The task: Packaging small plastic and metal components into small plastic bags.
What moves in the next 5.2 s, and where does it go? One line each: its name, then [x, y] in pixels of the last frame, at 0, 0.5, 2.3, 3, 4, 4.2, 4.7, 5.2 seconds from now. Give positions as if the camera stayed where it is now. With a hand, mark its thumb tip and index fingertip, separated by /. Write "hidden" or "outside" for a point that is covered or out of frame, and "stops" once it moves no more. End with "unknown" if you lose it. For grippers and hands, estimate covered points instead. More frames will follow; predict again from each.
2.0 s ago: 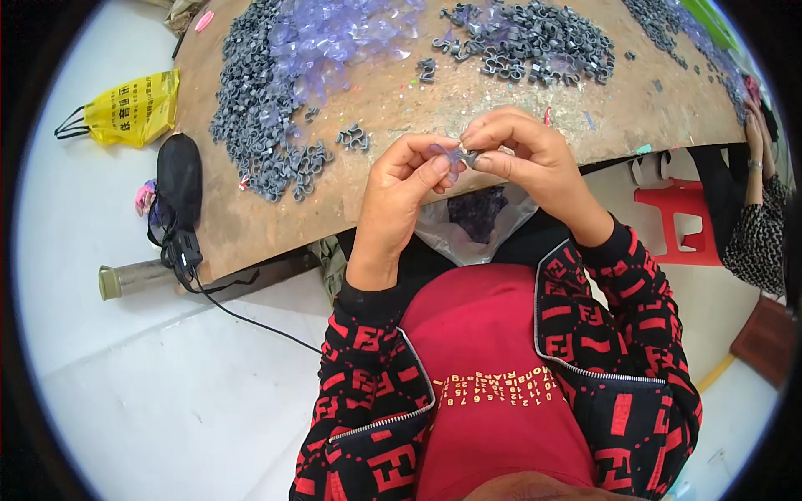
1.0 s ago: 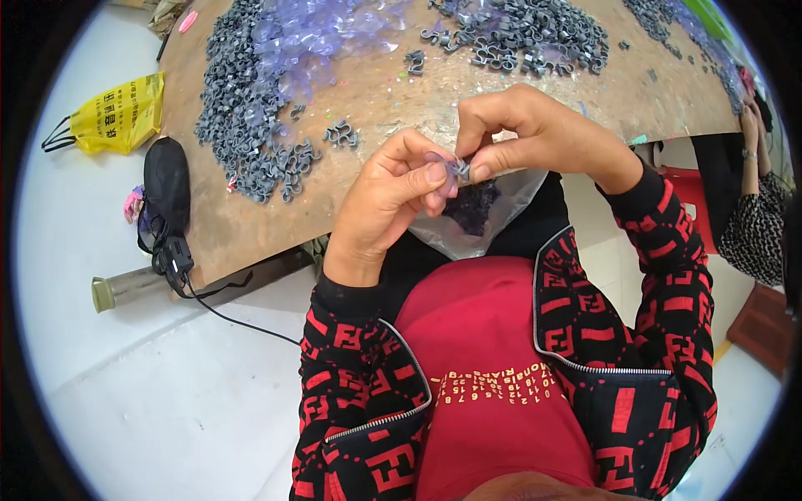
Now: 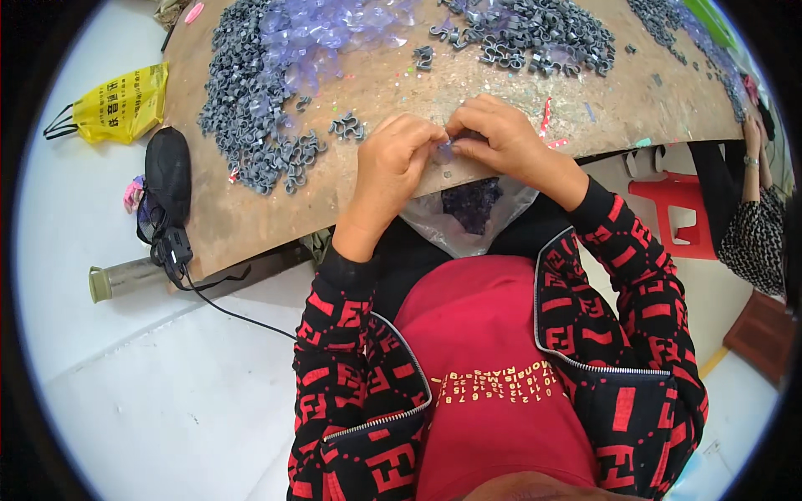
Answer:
translucent purple suction cup: [442, 150] [427, 142] [429, 138] hidden [431, 188] [442, 202] [445, 208] [444, 213]
gray plastic clip: [449, 148] [441, 139] [445, 135] hidden [452, 167] [465, 180] [468, 182] [462, 189]
left hand: [430, 142]/[435, 135] [434, 146]/[430, 129] [434, 146]/[429, 129] [438, 166]/[436, 150] [442, 217]/[426, 164] [439, 207]/[427, 173] [436, 202]/[425, 182] [437, 208]/[427, 188]
right hand: [457, 146]/[455, 130] [450, 142]/[450, 132] [455, 138]/[451, 124] [455, 155]/[452, 145] [463, 174]/[439, 146] [476, 195]/[450, 159] [475, 199]/[455, 163] [473, 205]/[457, 170]

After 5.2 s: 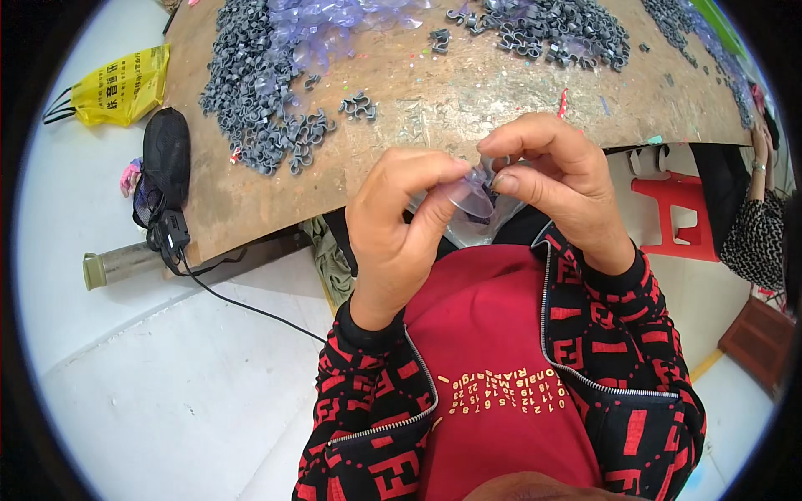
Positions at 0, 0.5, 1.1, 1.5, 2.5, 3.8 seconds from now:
translucent purple suction cup: [469, 195] [459, 179] [460, 189] [480, 195] [479, 180] [448, 137]
left hand: [461, 190]/[453, 167] [455, 181]/[456, 157] [454, 192]/[454, 170] [475, 197]/[475, 166] [464, 176]/[463, 152] [446, 147]/[443, 132]
right hand: [500, 188]/[486, 150] [495, 187]/[487, 159] [498, 193]/[496, 162] [503, 165]/[492, 151] [486, 163]/[479, 145] [467, 138]/[465, 127]

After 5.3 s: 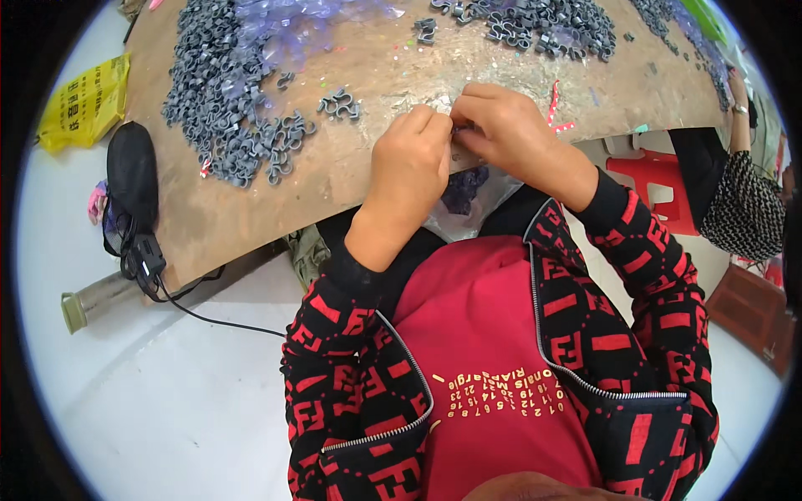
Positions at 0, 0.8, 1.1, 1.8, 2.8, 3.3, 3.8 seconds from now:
translucent purple suction cup: hidden [465, 163] [496, 204] [502, 198] hidden hidden hidden
gray plastic clip: hidden [486, 141] [522, 176] [525, 177] hidden hidden hidden
gray plastic clip: [425, 30] [425, 30] [425, 30] [425, 30] [425, 30] [426, 35] [422, 59]
left hand: [445, 140]/[446, 130] [466, 169]/[457, 150] [496, 212]/[485, 174] [509, 211]/[498, 168] [346, 115]/[342, 104] [343, 107]/[355, 90] [356, 116]/[357, 90]
right hand: [463, 130]/[461, 117] [493, 158]/[478, 132] [537, 190]/[511, 147] [530, 192]/[521, 158] [501, 197]/[488, 186] [440, 32]/[421, 25] outside

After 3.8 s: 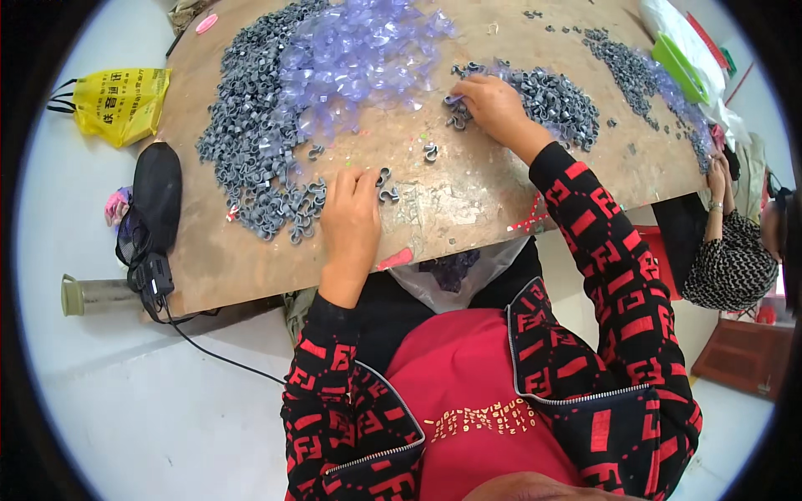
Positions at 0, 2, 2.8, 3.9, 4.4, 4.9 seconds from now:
translucent purple suction cup: hidden [469, 210] [488, 225] [483, 219] [491, 242] [491, 235]
gray plastic clip: hidden [495, 225] [507, 228] [508, 233] stops
left hand: [371, 195]/[375, 172] [468, 205]/[458, 190] [475, 224]/[476, 223] [487, 239]/[472, 222] [477, 232]/[488, 211] [492, 244]/[493, 215]
right hand: [467, 94]/[457, 86] [505, 227]/[496, 210] [512, 238]/[511, 212] [520, 239]/[506, 220] stops

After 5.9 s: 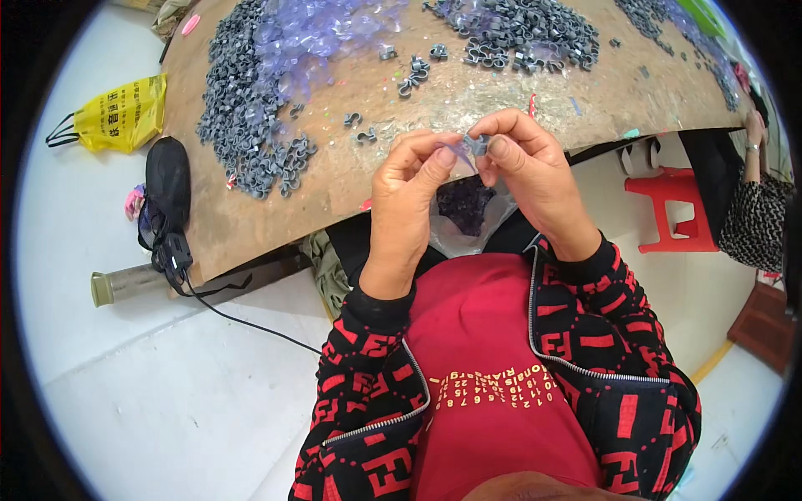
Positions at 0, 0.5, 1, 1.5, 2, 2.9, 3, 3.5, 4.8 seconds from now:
translucent purple suction cup: [459, 152] [446, 158] [451, 160] [451, 161] [429, 154] [435, 154] [433, 158] [439, 160] [448, 149]
gray plastic clip: [476, 145] [477, 154] [469, 156] [468, 159] [452, 148] [455, 160] [462, 157] [467, 149] [459, 146]
left hand: [446, 152]/[442, 129] [445, 162]/[436, 142] [443, 160]/[438, 146] [438, 162]/[435, 153] [437, 155]/[425, 142] [428, 152]/[424, 138] [427, 157]/[428, 144] [435, 162]/[430, 145] [439, 145]/[443, 137]
right hand: [498, 139]/[476, 131] [500, 140]/[471, 142] [490, 146]/[467, 143] [478, 148]/[459, 149] [466, 133]/[451, 130] [458, 173]/[448, 144] [467, 172]/[459, 146] [477, 159]/[468, 133] [471, 151]/[460, 133]

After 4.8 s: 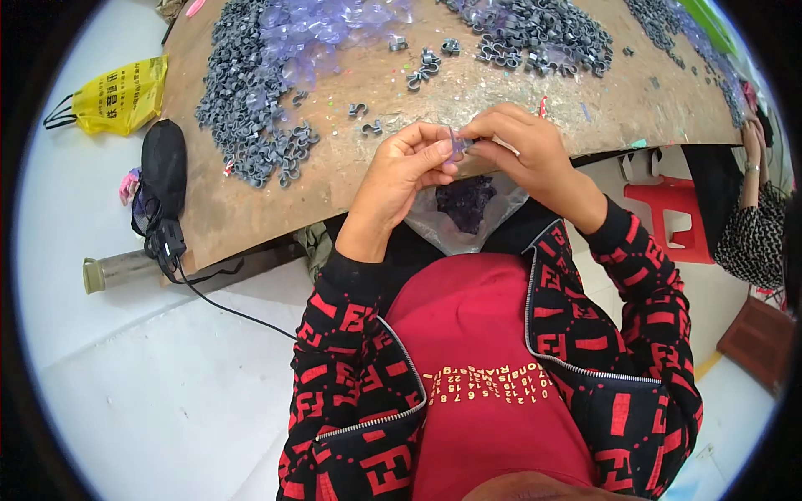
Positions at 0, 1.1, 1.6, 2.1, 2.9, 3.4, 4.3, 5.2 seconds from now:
translucent purple suction cup: [455, 147] [439, 138] [448, 133] [452, 142] hidden hidden hidden hidden
gray plastic clip: [372, 128] [372, 128] [372, 128] [372, 128] [372, 128] [398, 125] [446, 123] [472, 130]
left hand: [446, 142]/[450, 134] [442, 152]/[432, 126] [450, 149]/[443, 122] [448, 152]/[446, 132] [451, 145]/[448, 136] [379, 155]/[372, 139] [323, 77]/[314, 67] [396, 114]/[393, 116]
right hand: [478, 149]/[469, 131] [461, 154]/[453, 137] [468, 134]/[466, 121] [467, 140]/[465, 131] [466, 140]/[468, 135] [483, 205]/[478, 193] [454, 128]/[446, 118] [488, 131]/[480, 114]

